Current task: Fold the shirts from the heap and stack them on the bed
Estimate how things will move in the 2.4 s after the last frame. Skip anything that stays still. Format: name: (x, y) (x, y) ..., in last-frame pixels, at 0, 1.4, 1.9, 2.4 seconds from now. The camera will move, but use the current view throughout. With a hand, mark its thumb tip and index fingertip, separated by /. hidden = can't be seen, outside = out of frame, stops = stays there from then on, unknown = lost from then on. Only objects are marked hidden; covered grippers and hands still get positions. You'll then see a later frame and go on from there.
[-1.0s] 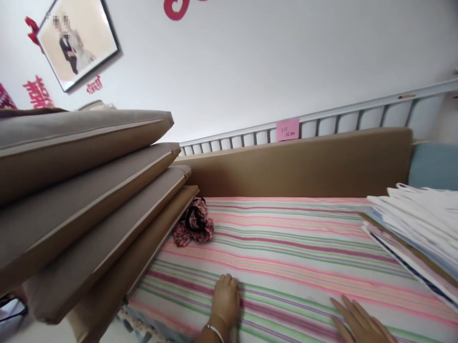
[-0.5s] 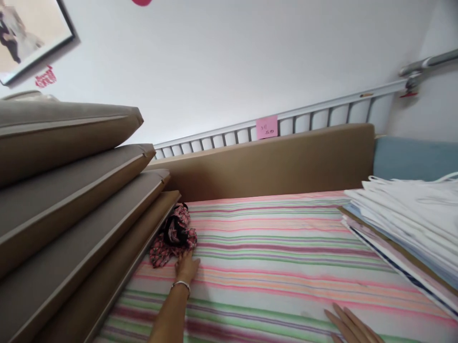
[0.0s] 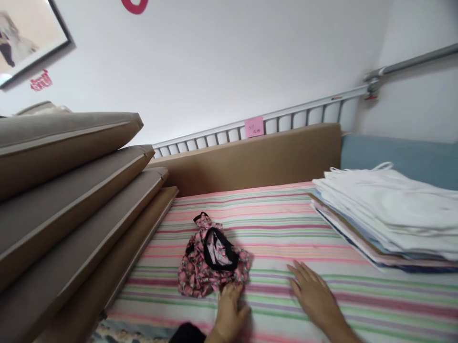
pink floral shirt with black trim: (213, 260) (270, 330) (286, 312) outside
left hand: (243, 307)/(239, 283) (249, 260)/(251, 260) (169, 227)/(171, 222) outside
right hand: (290, 281)/(288, 266) (305, 341)/(295, 325) (410, 287)/(389, 271) (299, 275)/(295, 269)

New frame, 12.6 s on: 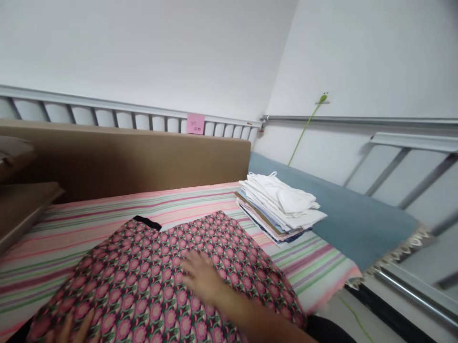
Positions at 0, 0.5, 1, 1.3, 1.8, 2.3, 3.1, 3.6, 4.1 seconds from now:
pink floral shirt with black trim: (168, 286) (177, 283) (170, 285) (165, 287) (155, 287) (143, 285) (173, 293) (176, 306) (181, 317)
right hand: (188, 277)/(182, 261) (228, 224)/(226, 218) (216, 214)/(216, 216) (187, 242)/(184, 232) (153, 233)/(154, 224) (142, 224)/(144, 225) (223, 228)/(214, 221) (238, 231)/(233, 230) (248, 245)/(240, 243)

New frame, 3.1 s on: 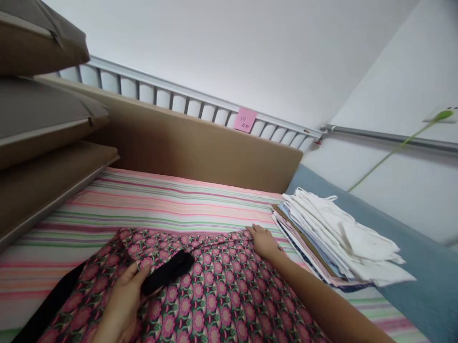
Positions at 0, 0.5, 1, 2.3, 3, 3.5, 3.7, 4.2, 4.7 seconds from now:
pink floral shirt with black trim: (200, 291) (207, 310) (207, 322) (204, 319) outside outside outside outside outside
left hand: (155, 265)/(151, 262) (159, 288)/(152, 285) (140, 329)/(133, 337) unknown
right hand: (257, 239)/(247, 228) (281, 251)/(273, 247) (288, 270)/(275, 263) (270, 238)/(272, 243) (282, 260)/(280, 251) outside outside outside outside

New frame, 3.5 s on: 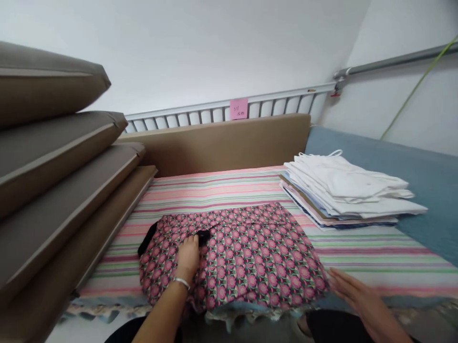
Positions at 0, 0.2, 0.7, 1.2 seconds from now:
pink floral shirt with black trim: (233, 257) (236, 259) (239, 262) (239, 264)
left hand: (195, 244)/(200, 239) (200, 238)/(202, 236) (157, 308)/(155, 305) (181, 331)/(181, 329)
right hand: (334, 281)/(331, 272) (332, 307)/(326, 297) (305, 300)/(305, 296) (304, 314)/(306, 305)

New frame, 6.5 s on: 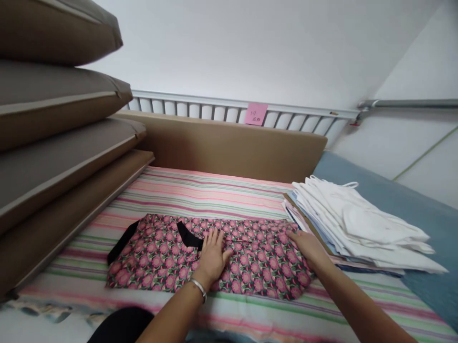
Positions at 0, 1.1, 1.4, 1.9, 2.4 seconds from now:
pink floral shirt with black trim: (215, 256) (157, 255) (160, 254) (132, 267) (158, 250)
left hand: (232, 250)/(223, 232) (131, 237)/(148, 237) (121, 238)/(140, 239) (108, 247)/(119, 248) (118, 254)/(117, 264)
right hand: (286, 230)/(291, 240) (150, 221)/(152, 219) (141, 227)/(145, 224) (119, 228)/(126, 227) (193, 269)/(195, 252)

